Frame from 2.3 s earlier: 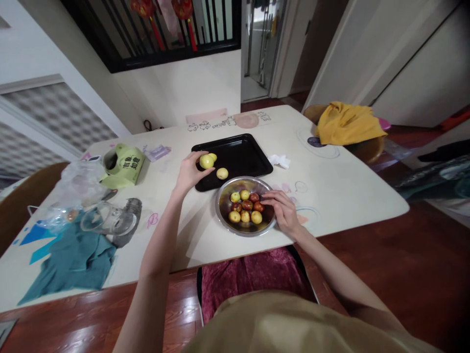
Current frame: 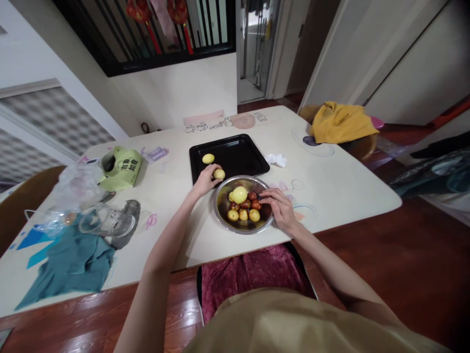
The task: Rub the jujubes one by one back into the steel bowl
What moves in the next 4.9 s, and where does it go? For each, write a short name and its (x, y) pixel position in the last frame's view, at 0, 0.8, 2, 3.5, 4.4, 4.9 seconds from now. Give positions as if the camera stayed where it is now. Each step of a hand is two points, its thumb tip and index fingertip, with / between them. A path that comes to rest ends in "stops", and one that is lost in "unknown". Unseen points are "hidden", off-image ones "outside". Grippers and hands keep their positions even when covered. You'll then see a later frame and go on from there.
large yellow fruit: (219, 174) (254, 193) stops
large yellow fruit: (208, 158) (208, 158) (208, 158) (247, 193) (248, 208) (247, 208)
left hand: (222, 180)/(222, 171) (261, 201)/(259, 189) (235, 173)/(237, 167) (244, 200)/(251, 189) (245, 214)/(246, 197) (246, 217)/(244, 197)

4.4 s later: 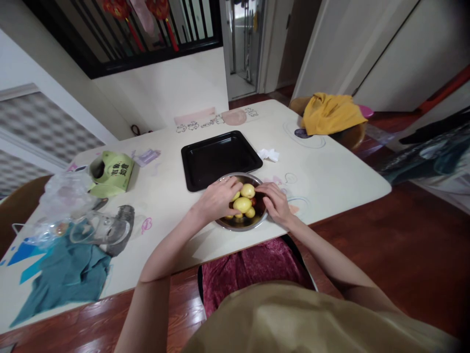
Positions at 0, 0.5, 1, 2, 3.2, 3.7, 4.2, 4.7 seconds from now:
steel bowl: (240, 202) (240, 202) (240, 202) (240, 202) (240, 202) (239, 202) (240, 202) (234, 173)
large yellow fruit: (234, 195) (233, 196) (233, 196) (231, 195) (231, 195) (231, 195) (231, 195) (226, 166)
large yellow fruit: (248, 191) (248, 191) (248, 191) (248, 191) (248, 191) (248, 191) (248, 191) (240, 161)
large yellow fruit: (242, 205) (241, 205) (242, 205) (242, 205) (242, 205) (242, 205) (242, 205) (236, 174)
left hand: (240, 211)/(240, 194) (241, 214)/(238, 194) (241, 213)/(236, 193) (238, 205)/(232, 188) (214, 200)/(222, 195) (214, 200)/(223, 196) (214, 201)/(224, 195) (208, 197)/(207, 181)
right hand: (264, 199)/(253, 193) (262, 201)/(250, 193) (263, 199)/(252, 193) (266, 197)/(253, 192) (268, 190)/(259, 186) (268, 189)/(260, 185) (258, 202)/(258, 204) (254, 171)/(254, 172)

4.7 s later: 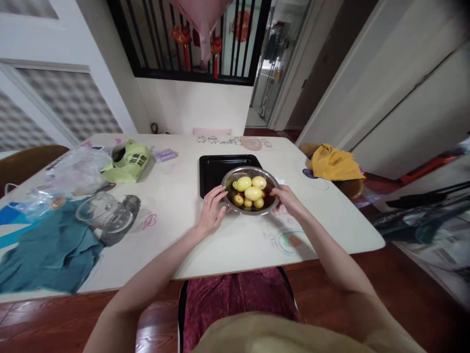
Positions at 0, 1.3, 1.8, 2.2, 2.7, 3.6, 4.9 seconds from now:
steel bowl: (250, 191) (238, 170) (245, 169) (258, 169) (267, 193) (249, 223) (249, 223)
large yellow fruit: (244, 183) (213, 175) (218, 172) (212, 175) stops
large yellow fruit: (259, 182) (232, 171) (223, 172) stops
large yellow fruit: (253, 193) (223, 179) (224, 188) stops
mottled yellow jujube: hidden hidden hidden hidden hidden (261, 187) (250, 189)
left hand: (224, 208)/(227, 193) (228, 206)/(230, 190) (228, 207)/(230, 191) (228, 206)/(230, 192) (225, 208)/(232, 195) (308, 258)/(302, 215) (238, 205)/(243, 208)
right hand: (268, 195)/(268, 196) (250, 161)/(247, 156) (254, 158)/(251, 154) (269, 158)/(263, 152) (279, 179)/(270, 176) (273, 135)/(258, 144) (248, 192)/(243, 189)

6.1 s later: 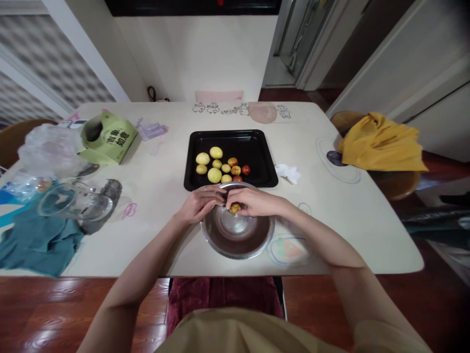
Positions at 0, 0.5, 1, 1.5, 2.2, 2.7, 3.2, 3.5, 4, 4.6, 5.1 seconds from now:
dark red jujube: (246, 170) (246, 170) (246, 171) (243, 171) (241, 204) (225, 219) stops
red-brown jujube: (237, 179) (237, 179) (237, 179) (237, 179) (237, 179) (237, 179) (240, 179) (241, 179) (245, 179) (247, 179) (240, 191)
right hand: (235, 212)/(228, 214) (250, 168)/(242, 165) (247, 176)/(239, 169) (246, 175)/(234, 169) (243, 204)/(237, 207) (241, 198)/(237, 198) (244, 181)/(232, 183) (247, 181)/(235, 181) (251, 181)/(237, 181) (248, 187)/(245, 179) (245, 199)/(237, 191)

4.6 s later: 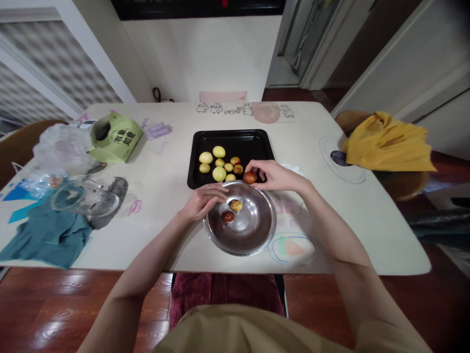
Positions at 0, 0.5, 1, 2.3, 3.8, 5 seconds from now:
red-brown jujube: (250, 177) (242, 189) (243, 189) (230, 235) stops
speckled yellow jujube: (228, 168) (228, 168) (228, 168) (228, 168) (224, 166) (250, 210)
left hand: (217, 200)/(229, 204) (217, 200)/(229, 205) (217, 200)/(229, 205) (219, 197)/(226, 205) (226, 171)/(231, 165) (248, 213)/(257, 208)
right hand: (250, 185)/(247, 177) (247, 197)/(239, 189) (248, 198)/(240, 191) (241, 223)/(241, 219) (262, 232)/(249, 225) (259, 232)/(247, 225)

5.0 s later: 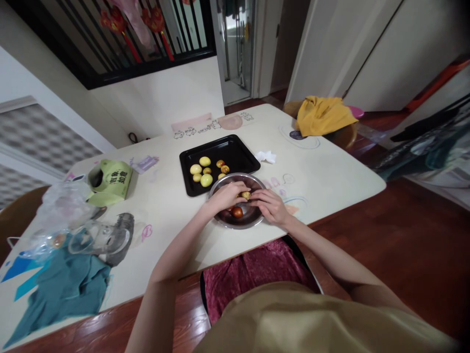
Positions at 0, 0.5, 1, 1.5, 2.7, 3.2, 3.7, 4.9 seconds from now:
yellow-green jujube: (207, 171) (207, 170) (207, 169) (206, 168) (247, 207) stops
yellow jujube: (197, 177) (197, 177) (197, 177) (197, 177) (197, 177) (197, 177) hidden (215, 176)
left hand: (246, 200)/(252, 193) (212, 170)/(218, 167) (204, 178)/(215, 171) (209, 174)/(212, 165) (245, 211)/(249, 210) (244, 202)/(249, 200) (201, 176)/(209, 171) (217, 183)/(221, 175)

